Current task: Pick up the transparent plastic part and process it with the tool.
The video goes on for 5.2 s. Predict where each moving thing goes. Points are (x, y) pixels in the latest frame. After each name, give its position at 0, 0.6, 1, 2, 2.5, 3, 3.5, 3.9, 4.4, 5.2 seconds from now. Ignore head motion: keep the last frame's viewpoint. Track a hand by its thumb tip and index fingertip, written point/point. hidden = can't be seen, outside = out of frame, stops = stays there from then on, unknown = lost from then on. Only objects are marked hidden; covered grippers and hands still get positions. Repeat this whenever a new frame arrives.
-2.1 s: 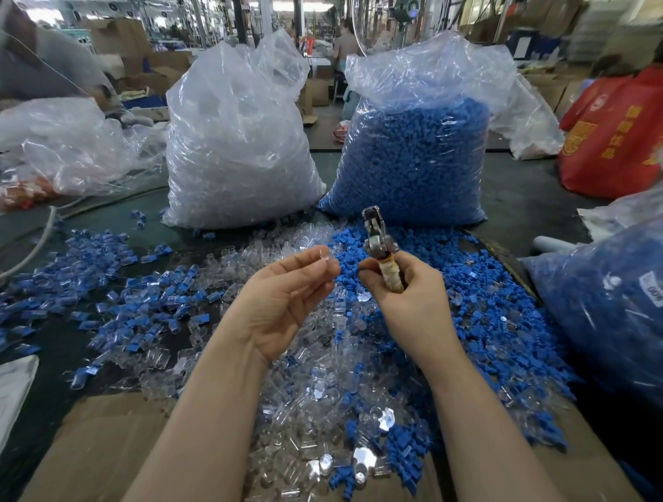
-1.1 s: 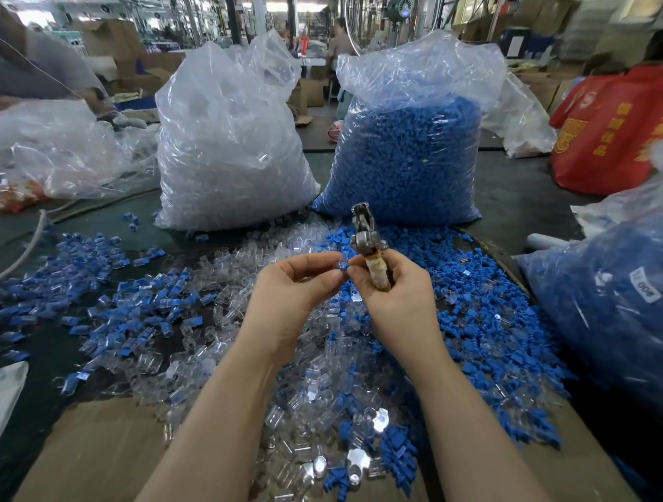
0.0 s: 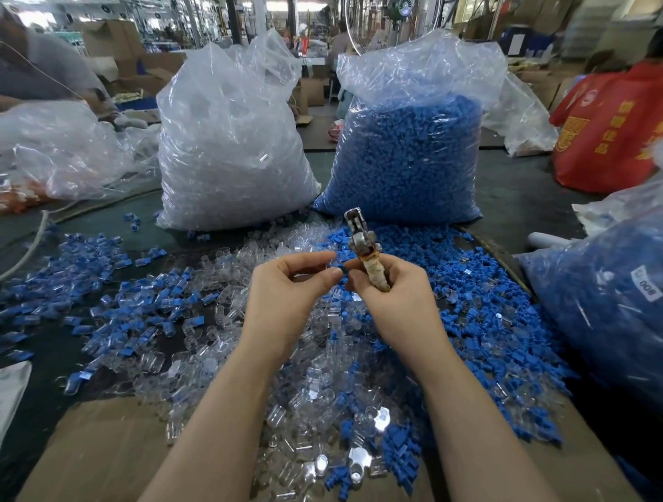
metal pliers with taped handle: (365, 247) (357, 268) (362, 256) (356, 271) (358, 265) (361, 255) (361, 261) (354, 274) (354, 278) (367, 270)
small transparent plastic part: (335, 264) (329, 254) (340, 269) (320, 251) (330, 252) (340, 264) (335, 261) (328, 254) (328, 258) (196, 257)
left hand: (340, 274)/(336, 256) (327, 263)/(323, 247) (342, 275)/(342, 264) (327, 265)/(317, 247) (332, 266)/(328, 246) (342, 273)/(342, 260) (337, 269)/(335, 256) (329, 265)/(320, 249) (329, 269)/(323, 249) (190, 253)/(198, 252)
right hand: (349, 269)/(345, 273) (350, 287)/(352, 288) (344, 273)/(349, 275) (347, 295)/(353, 294) (349, 290)/(356, 293) (344, 273)/(350, 276) (345, 280)/(351, 283) (344, 297)/(352, 298) (358, 301)/(355, 301) (374, 286)/(379, 286)

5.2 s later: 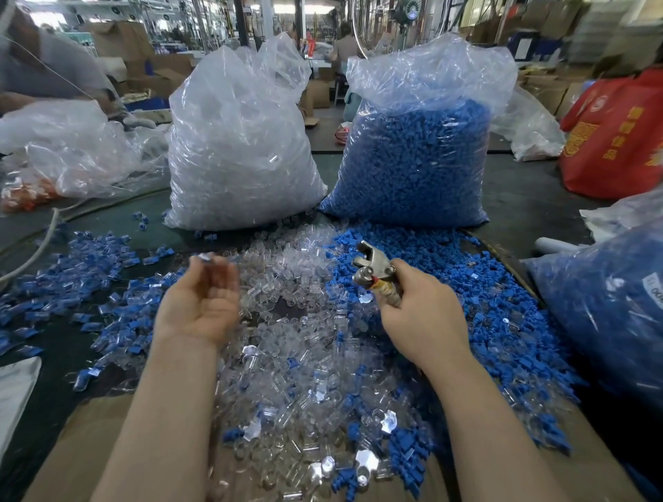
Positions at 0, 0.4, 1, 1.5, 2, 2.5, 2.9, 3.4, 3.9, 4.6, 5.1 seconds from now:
metal pliers with taped handle: (375, 273) (393, 276) (403, 289) (403, 287) (395, 257) (392, 248) (383, 252) (382, 253) (377, 255) (371, 272) (367, 276)
small transparent plastic part: hidden hidden hidden hidden (323, 278) (337, 264) (346, 272) (351, 270) (352, 268) (337, 250) (344, 254)
left hand: (200, 253)/(207, 252) (159, 263)/(182, 259) (304, 305)/(304, 290) (331, 314)/(330, 295) (327, 283)/(318, 279) (333, 257)/(344, 262) (344, 281)/(347, 266) (348, 278)/(348, 265) (352, 278)/(349, 263) (339, 262)/(336, 242) (342, 265)/(342, 241)
right hand: (381, 289)/(386, 290) (408, 295)/(414, 295) (418, 309)/(425, 309) (414, 307)/(424, 304) (376, 271)/(390, 271) (367, 269)/(373, 264) (359, 273)/(373, 263) (361, 274)/(372, 267) (355, 274)/(369, 264) (360, 289)/(365, 286) (358, 295)/(358, 288)

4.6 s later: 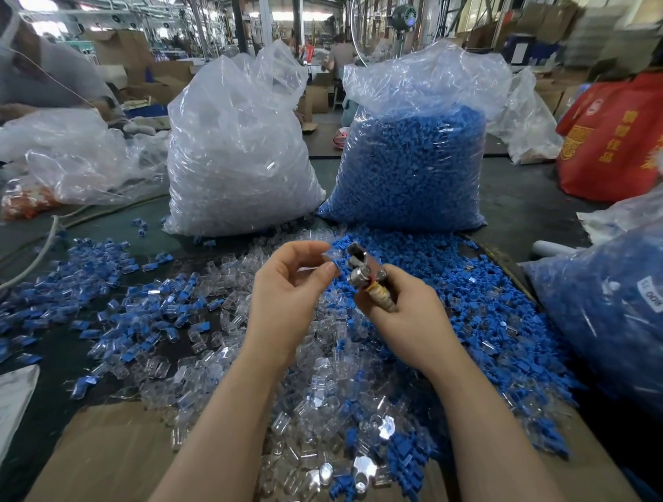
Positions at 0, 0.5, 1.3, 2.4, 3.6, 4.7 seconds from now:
metal pliers with taped handle: (368, 277) (363, 282) (392, 267) (393, 293) (388, 263) (388, 261)
small transparent plastic part: (333, 256) (340, 260) (208, 258) hidden hidden hidden
left hand: (335, 268)/(332, 249) (338, 271)/(338, 247) (205, 256)/(215, 253) (304, 321)/(318, 316) (333, 285)/(324, 291) (328, 273)/(338, 263)
right hand: (357, 295)/(362, 291) (355, 300)/(354, 293) (385, 284)/(394, 290) (405, 311)/(410, 308) (366, 277)/(372, 282) (362, 273)/(369, 281)

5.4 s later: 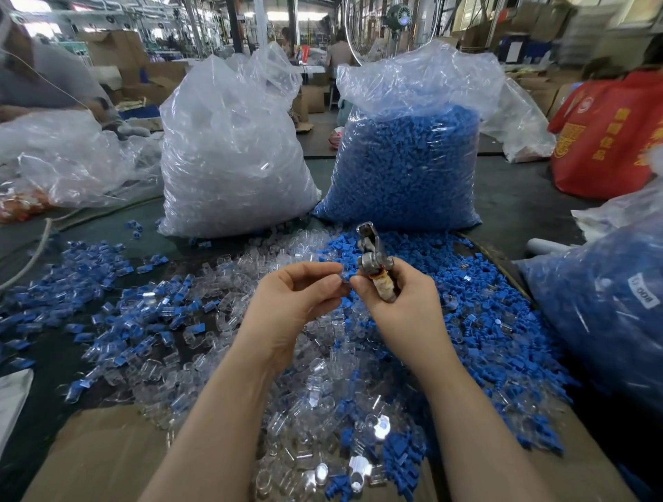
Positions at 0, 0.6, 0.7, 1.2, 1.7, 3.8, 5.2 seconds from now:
metal pliers with taped handle: (374, 263) (371, 262) (370, 263) (383, 257) (367, 276) (390, 286) (387, 266)
small transparent plastic part: (344, 276) (345, 274) (345, 275) (338, 266) (334, 258) hidden hidden
left hand: (341, 281)/(341, 269) (345, 284)/(343, 265) (349, 284)/(343, 264) (339, 276)/(336, 259) (335, 272)/(331, 248) (153, 268)/(168, 257) (325, 290)/(324, 269)
right hand: (349, 277)/(358, 278) (349, 278)/(356, 281) (349, 278)/(356, 281) (362, 268)/(363, 277) (354, 292)/(359, 293) (400, 303)/(407, 308) (375, 279)/(382, 279)

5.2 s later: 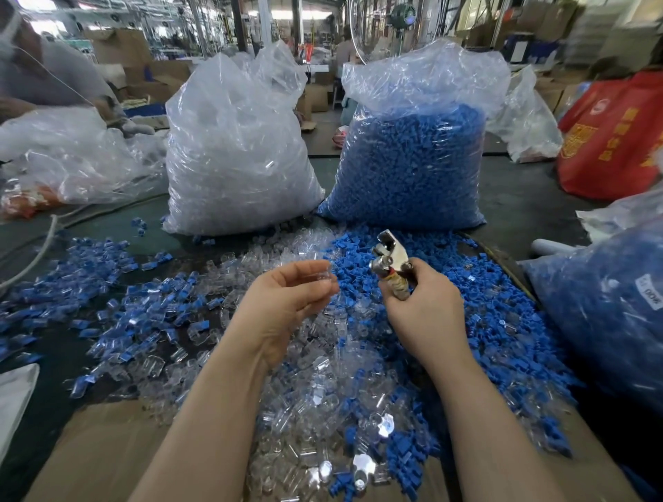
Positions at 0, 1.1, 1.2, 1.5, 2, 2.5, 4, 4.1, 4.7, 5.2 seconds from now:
metal pliers with taped handle: (392, 265) (383, 257) (382, 257) (380, 258) (377, 259) (381, 257) (367, 283) (367, 284) (363, 287) (416, 272)
small transparent plastic part: (328, 273) (347, 271) (347, 269) (350, 271) (346, 272) (344, 270) (341, 263) (341, 264) (340, 268) (150, 283)
left hand: (330, 289)/(329, 268) (347, 286)/(349, 268) (348, 286)/(350, 268) (355, 285)/(353, 268) (353, 280)/(352, 264) (353, 277)/(349, 259) (342, 278)/(338, 250) (341, 278)/(337, 249) (338, 279)/(337, 245) (142, 275)/(157, 270)
right hand: (380, 278)/(387, 278) (356, 275)/(360, 272) (356, 275)/(360, 272) (356, 275)/(359, 273) (356, 277)/(355, 273) (356, 269)/(361, 276) (357, 299)/(360, 295) (364, 302)/(360, 295) (368, 305)/(364, 298) (421, 287)/(430, 294)

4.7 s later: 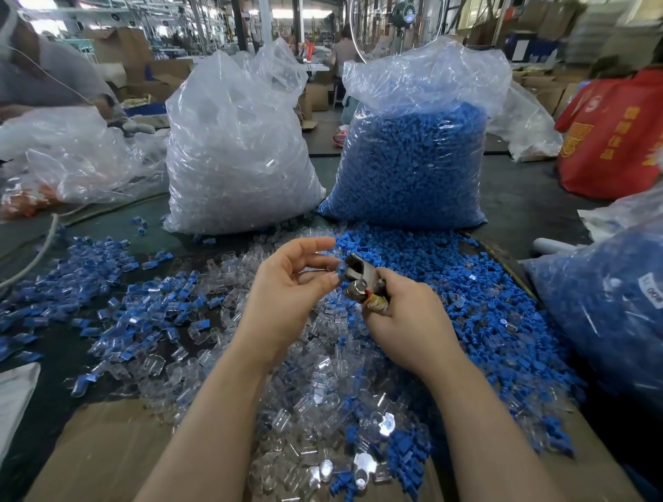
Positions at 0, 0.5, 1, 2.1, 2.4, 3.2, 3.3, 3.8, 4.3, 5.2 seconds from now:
metal pliers with taped handle: (364, 286) (416, 271) (405, 295) (399, 292) (401, 287) (402, 249) (401, 250) (392, 254) stops
small transparent plastic part: (340, 267) (151, 282) hidden hidden hidden hidden hidden hidden hidden hidden
small transparent plastic part: hidden hidden hidden (319, 300) (325, 274) (340, 268) (342, 270) (350, 266) (353, 264) (348, 263)
left hand: (338, 278)/(338, 244) (142, 274)/(157, 269) (291, 288)/(294, 281) (320, 299)/(323, 301) (317, 279)/(326, 275) (337, 278)/(344, 267) (341, 278)/(348, 267) (348, 276)/(353, 265) (352, 274)/(354, 257) (355, 274)/(352, 256)
right hand: (368, 304)/(365, 297) (421, 286)/(430, 293) (416, 313)/(422, 313) (419, 316)/(422, 316) (416, 308)/(419, 305) (370, 256)/(370, 259) (368, 257)/(368, 258) (362, 264)/(363, 265) (364, 264)/(368, 272) (366, 267)/(368, 272)

